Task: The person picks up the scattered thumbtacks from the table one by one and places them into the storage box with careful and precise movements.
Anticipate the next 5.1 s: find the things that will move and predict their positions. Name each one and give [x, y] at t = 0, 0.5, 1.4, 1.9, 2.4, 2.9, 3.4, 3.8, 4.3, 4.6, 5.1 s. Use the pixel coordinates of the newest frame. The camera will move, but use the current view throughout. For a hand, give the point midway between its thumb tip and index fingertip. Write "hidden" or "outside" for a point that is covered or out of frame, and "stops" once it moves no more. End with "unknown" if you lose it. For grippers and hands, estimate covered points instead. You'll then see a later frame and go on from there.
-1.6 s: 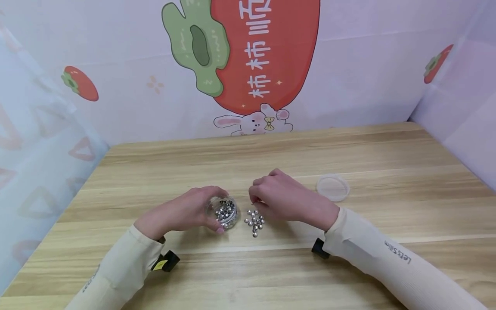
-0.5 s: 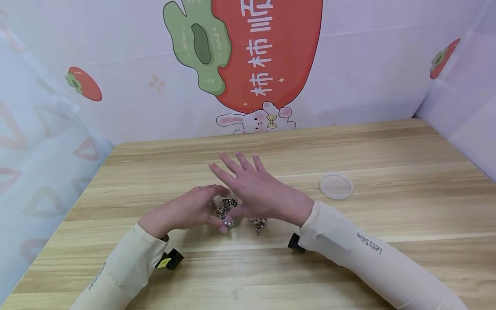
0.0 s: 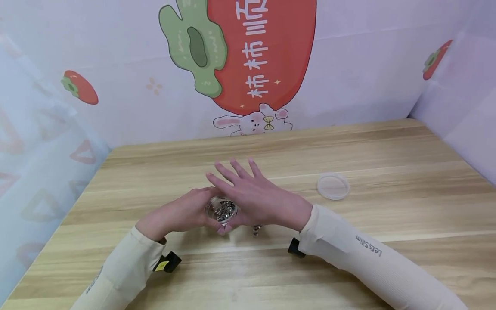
silver thumbtack: hidden hidden [258, 217] [257, 209] [254, 200] hidden hidden hidden hidden hidden hidden
right hand: [212, 205] [241, 203] [258, 220] [257, 210] [250, 204] [218, 202] [211, 194] [213, 198] [238, 201] [239, 205] [256, 218]

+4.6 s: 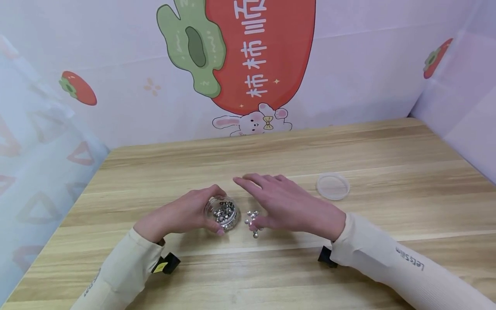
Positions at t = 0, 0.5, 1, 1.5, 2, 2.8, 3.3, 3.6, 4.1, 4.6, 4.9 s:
silver thumbtack: hidden hidden [257, 219] [257, 218] [259, 200] [226, 198] hidden hidden hidden hidden hidden
right hand: [238, 205] [255, 219] [259, 222] [258, 221] [259, 203] [223, 200] [210, 197] [212, 201] [227, 204] [243, 209] [253, 220]

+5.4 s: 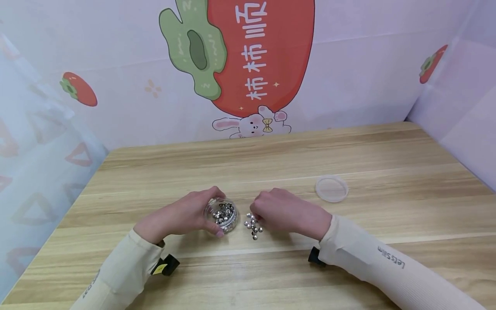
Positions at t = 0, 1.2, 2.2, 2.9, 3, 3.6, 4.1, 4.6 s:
silver thumbtack: [260, 230] hidden hidden [257, 228] [257, 228] [222, 205] hidden hidden
right hand: [259, 221] [220, 204] [241, 203] [257, 233] [257, 233] [221, 208] [214, 207] [244, 200]

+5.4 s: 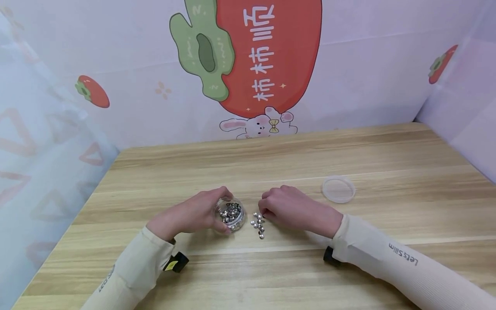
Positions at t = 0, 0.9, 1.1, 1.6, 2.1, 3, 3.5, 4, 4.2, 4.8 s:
silver thumbtack: [262, 214] [231, 202] hidden hidden hidden hidden hidden hidden hidden hidden
right hand: [262, 217] [231, 206] [222, 205] [224, 204] [246, 210] [252, 211] [219, 203] [216, 201] [225, 204] [253, 218]

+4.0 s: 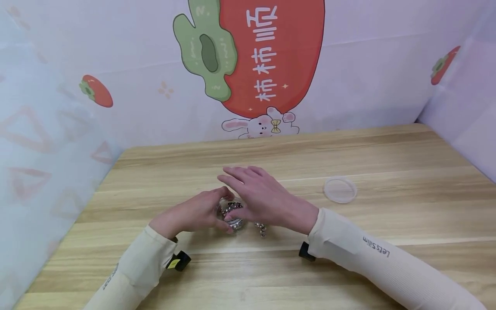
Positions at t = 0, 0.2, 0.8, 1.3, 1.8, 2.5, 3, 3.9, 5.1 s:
silver thumbtack: hidden hidden hidden [263, 223] [263, 221] [237, 205] hidden hidden hidden
right hand: [219, 200] [227, 203] [255, 218] [262, 226] [262, 226] [234, 207] [211, 206] [254, 219] [216, 204]

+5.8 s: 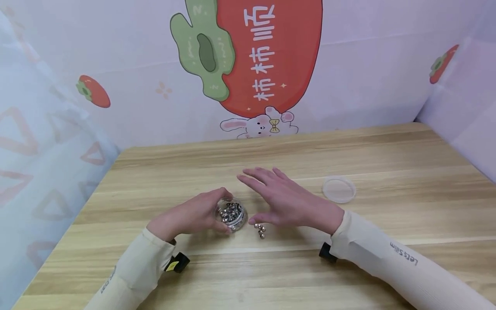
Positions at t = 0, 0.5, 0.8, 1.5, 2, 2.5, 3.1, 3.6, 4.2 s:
silver thumbtack: hidden [262, 229] [262, 229] hidden hidden hidden [259, 226] [233, 204] hidden
right hand: [240, 202] [255, 217] [254, 214] [217, 203] [213, 205] [243, 217] [260, 228] [227, 208] [223, 206]

